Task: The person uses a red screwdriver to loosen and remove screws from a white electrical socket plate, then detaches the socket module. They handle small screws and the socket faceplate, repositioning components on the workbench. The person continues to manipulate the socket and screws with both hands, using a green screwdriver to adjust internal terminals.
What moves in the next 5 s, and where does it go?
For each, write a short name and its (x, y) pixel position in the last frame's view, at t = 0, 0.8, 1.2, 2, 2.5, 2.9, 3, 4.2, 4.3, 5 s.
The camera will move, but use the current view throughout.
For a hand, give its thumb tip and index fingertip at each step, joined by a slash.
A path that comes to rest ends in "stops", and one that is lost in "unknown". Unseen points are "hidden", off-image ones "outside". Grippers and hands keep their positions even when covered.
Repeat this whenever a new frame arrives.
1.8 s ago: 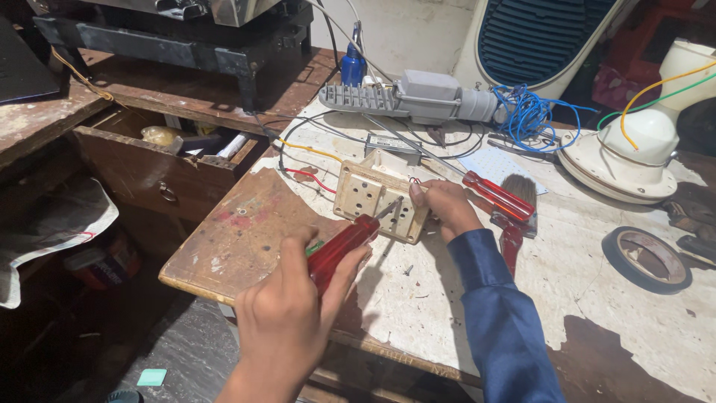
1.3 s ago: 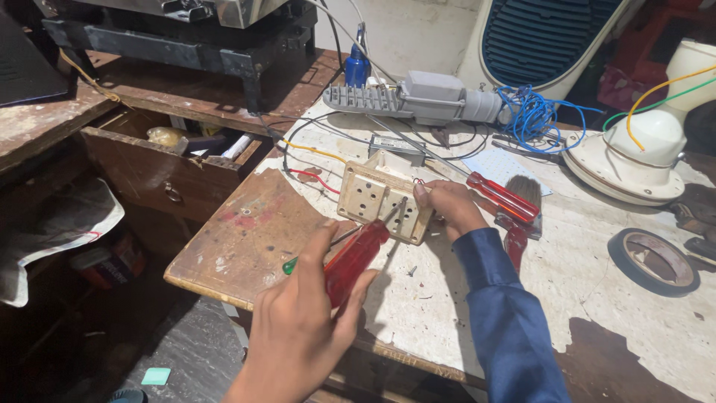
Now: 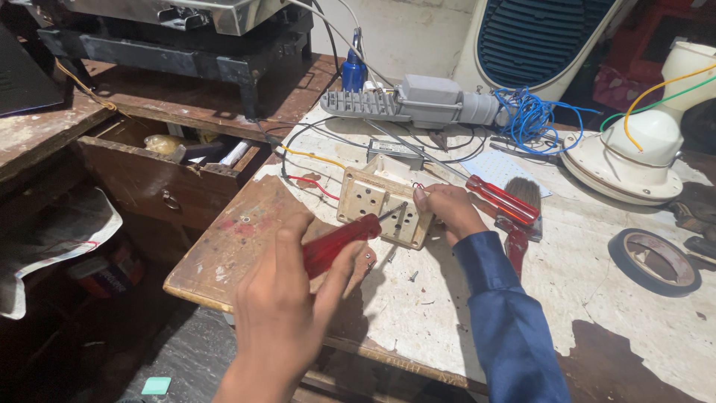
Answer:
red-handled screwdriver: (339, 241) (342, 250) (344, 248) (331, 247) (334, 249) (331, 244) (332, 246) (340, 260) (350, 263) (325, 242)
left hand: (354, 257)/(310, 214) (356, 263)/(329, 232) (344, 271)/(313, 220) (344, 270)/(279, 205) (335, 264)/(287, 220) (331, 267)/(292, 215) (333, 267)/(292, 224) (353, 276)/(308, 233) (356, 296)/(314, 244) (327, 256)/(281, 214)

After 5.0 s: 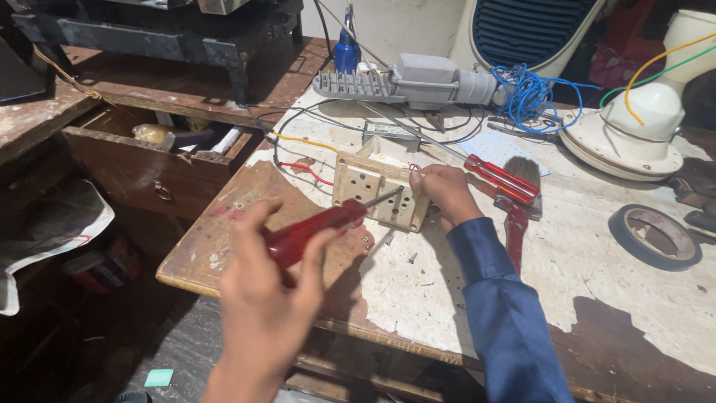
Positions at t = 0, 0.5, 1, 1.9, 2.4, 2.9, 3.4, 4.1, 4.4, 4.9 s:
red-handled screwdriver: (322, 226) (331, 241) (327, 236) (317, 237) (312, 239) (306, 236) (304, 240) (303, 252) (316, 264) (341, 277)
left hand: (324, 240)/(276, 198) (334, 254)/(291, 212) (331, 243)/(285, 201) (306, 239)/(251, 204) (305, 251)/(253, 206) (289, 242)/(229, 203) (280, 244)/(224, 217) (301, 272)/(219, 223) (300, 276)/(243, 243) (349, 298)/(293, 257)

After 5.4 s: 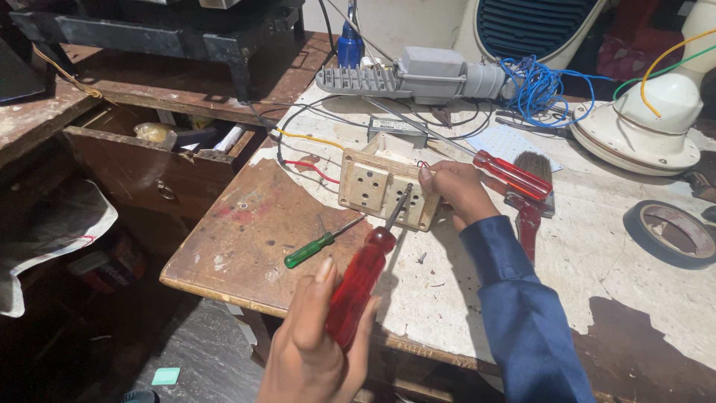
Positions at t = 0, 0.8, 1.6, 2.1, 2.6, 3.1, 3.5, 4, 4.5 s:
red-handled screwdriver: (360, 280) (354, 271) (331, 265) (324, 264) (320, 263) (324, 268) (362, 284) (369, 272) (268, 211)
left hand: (367, 302)/(316, 259) (359, 294)/(309, 232) (333, 280)/(261, 221) (344, 285)/(253, 220) (333, 271)/(273, 253) (316, 270)/(286, 253) (362, 302)/(299, 236) (351, 281)/(336, 248) (271, 233)/(261, 201)

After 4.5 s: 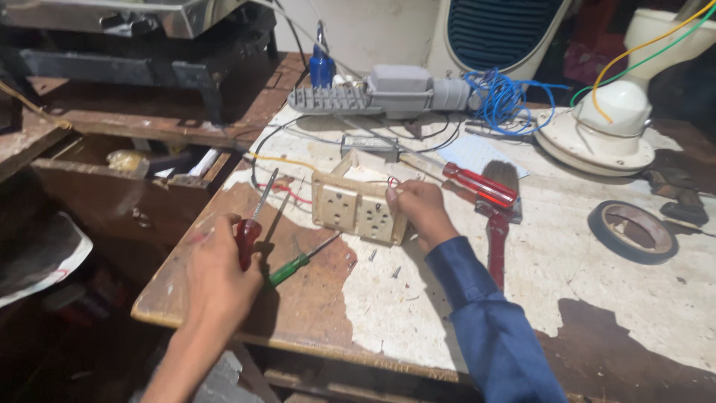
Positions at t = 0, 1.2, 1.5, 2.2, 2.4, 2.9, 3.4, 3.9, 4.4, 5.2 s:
left hand: (251, 254)/(239, 223) (338, 246)/(348, 199) (378, 232)/(388, 189) (401, 222)/(398, 190) (401, 222)/(398, 193) (389, 233)/(392, 193) (398, 227)/(396, 185) (398, 227)/(389, 186) (393, 209)/(363, 179) (384, 233)/(371, 187)

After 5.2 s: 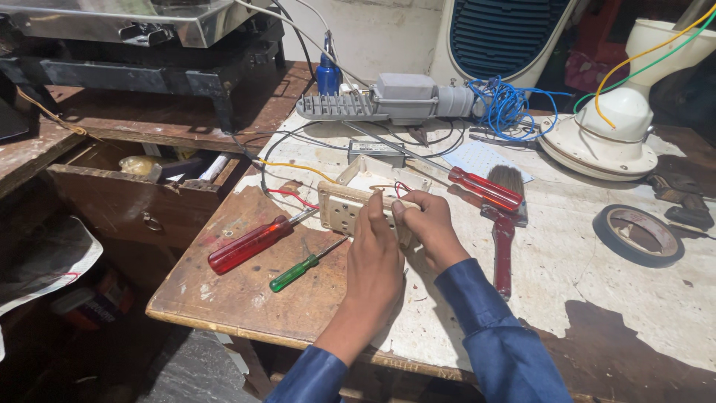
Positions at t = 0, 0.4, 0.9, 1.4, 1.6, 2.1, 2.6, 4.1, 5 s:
cream socket faceplate: (361, 212) (361, 211) (360, 212) (361, 213) (360, 213) (363, 211) (366, 213) (378, 224) (364, 188)
white socket back box: (378, 178) (378, 178) (378, 178) (378, 178) (378, 178) (378, 178) (378, 178) (378, 178) (409, 198)
left hand: (391, 237)/(378, 191) (387, 247)/(379, 194) (392, 241)/(381, 193) (388, 244)/(380, 194) (387, 249)/(379, 193) (387, 232)/(369, 189) (355, 228)/(339, 196) (358, 227)/(378, 190) (340, 175)/(325, 137)
right hand: (395, 207)/(392, 209) (395, 207)/(392, 209) (394, 206)/(389, 210) (391, 207)/(388, 210) (392, 207)/(388, 209) (393, 204)/(391, 207) (396, 202)/(394, 205) (412, 228)/(409, 216) (398, 239)/(403, 227)

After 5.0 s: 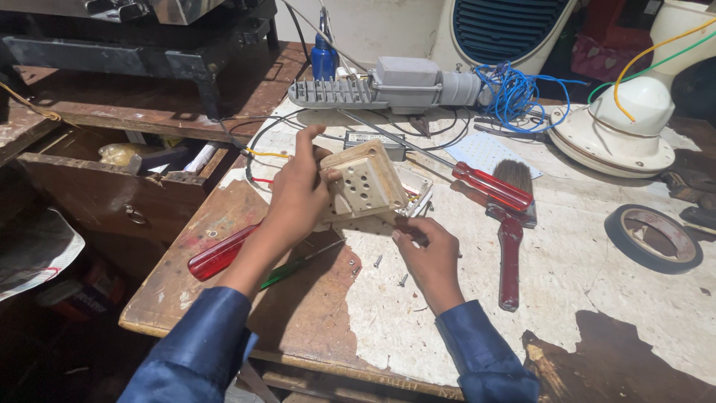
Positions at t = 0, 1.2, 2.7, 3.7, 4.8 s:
cream socket faceplate: (361, 184) (366, 186) (366, 209) stops
white socket back box: (409, 196) (405, 180) (372, 172) stops
left hand: (335, 169)/(320, 128) (342, 174)/(337, 133) (353, 274)/(357, 248) (358, 273)/(359, 240) (393, 260)/(387, 221)
right hand: (397, 236)/(402, 223) (378, 234)/(369, 219) (416, 250)/(418, 239) (413, 269)/(415, 256) (407, 270)/(402, 261)

